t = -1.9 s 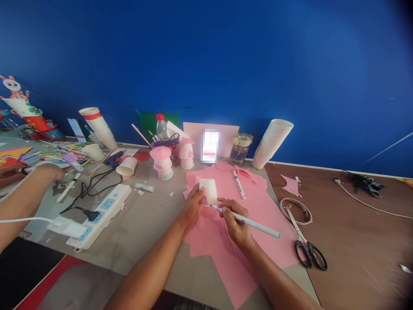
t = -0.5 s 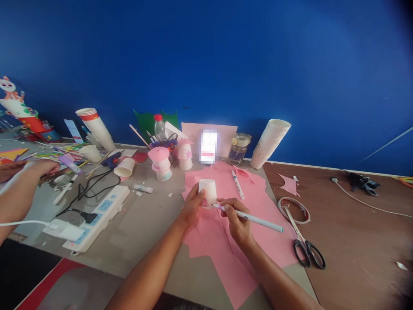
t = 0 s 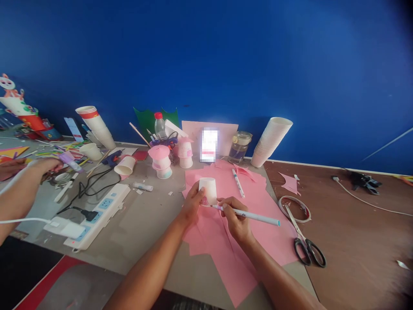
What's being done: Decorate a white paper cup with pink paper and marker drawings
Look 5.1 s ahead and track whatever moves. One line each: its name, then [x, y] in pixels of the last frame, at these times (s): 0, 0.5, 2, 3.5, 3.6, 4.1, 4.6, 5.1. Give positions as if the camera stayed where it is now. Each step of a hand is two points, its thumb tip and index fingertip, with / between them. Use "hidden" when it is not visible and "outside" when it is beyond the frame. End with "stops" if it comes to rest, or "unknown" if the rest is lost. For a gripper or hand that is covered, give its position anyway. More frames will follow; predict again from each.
white marker with teal end: [246, 214] [250, 213] [251, 211] [254, 208] [253, 206] [246, 208] [244, 211] [242, 209]
right hand: [224, 204]/[220, 210] [229, 201]/[223, 208] [231, 200]/[226, 207] [235, 197]/[230, 205] [235, 197]/[230, 204] [227, 200]/[224, 206] [223, 203]/[220, 209] [222, 203]/[220, 211]

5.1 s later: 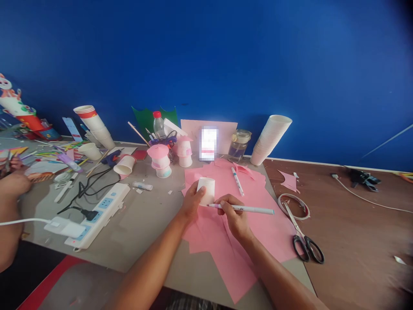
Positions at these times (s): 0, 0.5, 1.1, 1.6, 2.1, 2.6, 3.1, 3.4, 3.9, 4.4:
white marker with teal end: [241, 208] [242, 205] [246, 204] [243, 207] [244, 202] [242, 204] [249, 202] [248, 206] [246, 211] [242, 217]
left hand: [205, 186]/[208, 183] [205, 184]/[208, 184] [204, 184]/[208, 184] [204, 184]/[208, 184] [204, 184]/[208, 183] [204, 184]/[208, 185] [203, 184]/[208, 183] [202, 183]/[208, 185] [200, 182]/[207, 188] [201, 182]/[202, 190]
right hand: [221, 202]/[219, 209] [224, 200]/[221, 206] [228, 198]/[225, 205] [224, 200]/[221, 207] [225, 199]/[223, 205] [224, 200]/[222, 207] [231, 195]/[229, 203] [231, 194]/[226, 196] [228, 196]/[223, 193] [222, 202]/[217, 199]

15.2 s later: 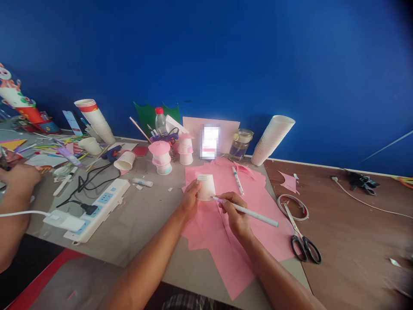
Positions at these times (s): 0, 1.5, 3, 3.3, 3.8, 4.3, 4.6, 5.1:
white marker with teal end: [245, 210] [247, 211] [228, 214] [228, 213] [229, 213] [227, 211] [233, 212] [239, 222]
left hand: [201, 180]/[204, 187] [202, 180]/[204, 183] [197, 178]/[207, 181] [200, 179]/[210, 181] [212, 189]/[217, 183] [212, 190]/[216, 183] [210, 186]/[213, 182] [206, 181]/[214, 181]
right hand: [224, 200]/[219, 201] [231, 191]/[225, 186] [219, 199]/[220, 188] [221, 198]/[220, 189] [222, 196]/[220, 187] [220, 195]/[218, 186] [225, 196]/[231, 183] [226, 201]/[222, 191]

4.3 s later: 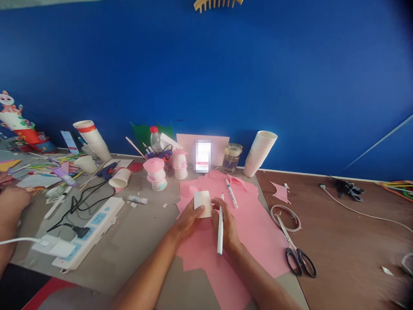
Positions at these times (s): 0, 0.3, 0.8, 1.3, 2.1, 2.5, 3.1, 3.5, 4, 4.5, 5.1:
white marker with teal end: [221, 226] [226, 228] [231, 238] [231, 234] [239, 229] [238, 229] [238, 228] [237, 228] [237, 228] [239, 227] [241, 225]
left hand: [205, 205]/[209, 198] [203, 201]/[207, 197] [199, 196]/[207, 195] [200, 197]/[206, 198] stops
right hand: [214, 210]/[212, 201] [218, 211]/[222, 198] [218, 216]/[214, 206] [216, 216]/[213, 211] [219, 215]/[216, 217] [219, 215]/[216, 216] [219, 214]/[216, 216] [217, 216]/[214, 220] [216, 216]/[214, 221] [217, 215]/[216, 220] [220, 213]/[218, 219]

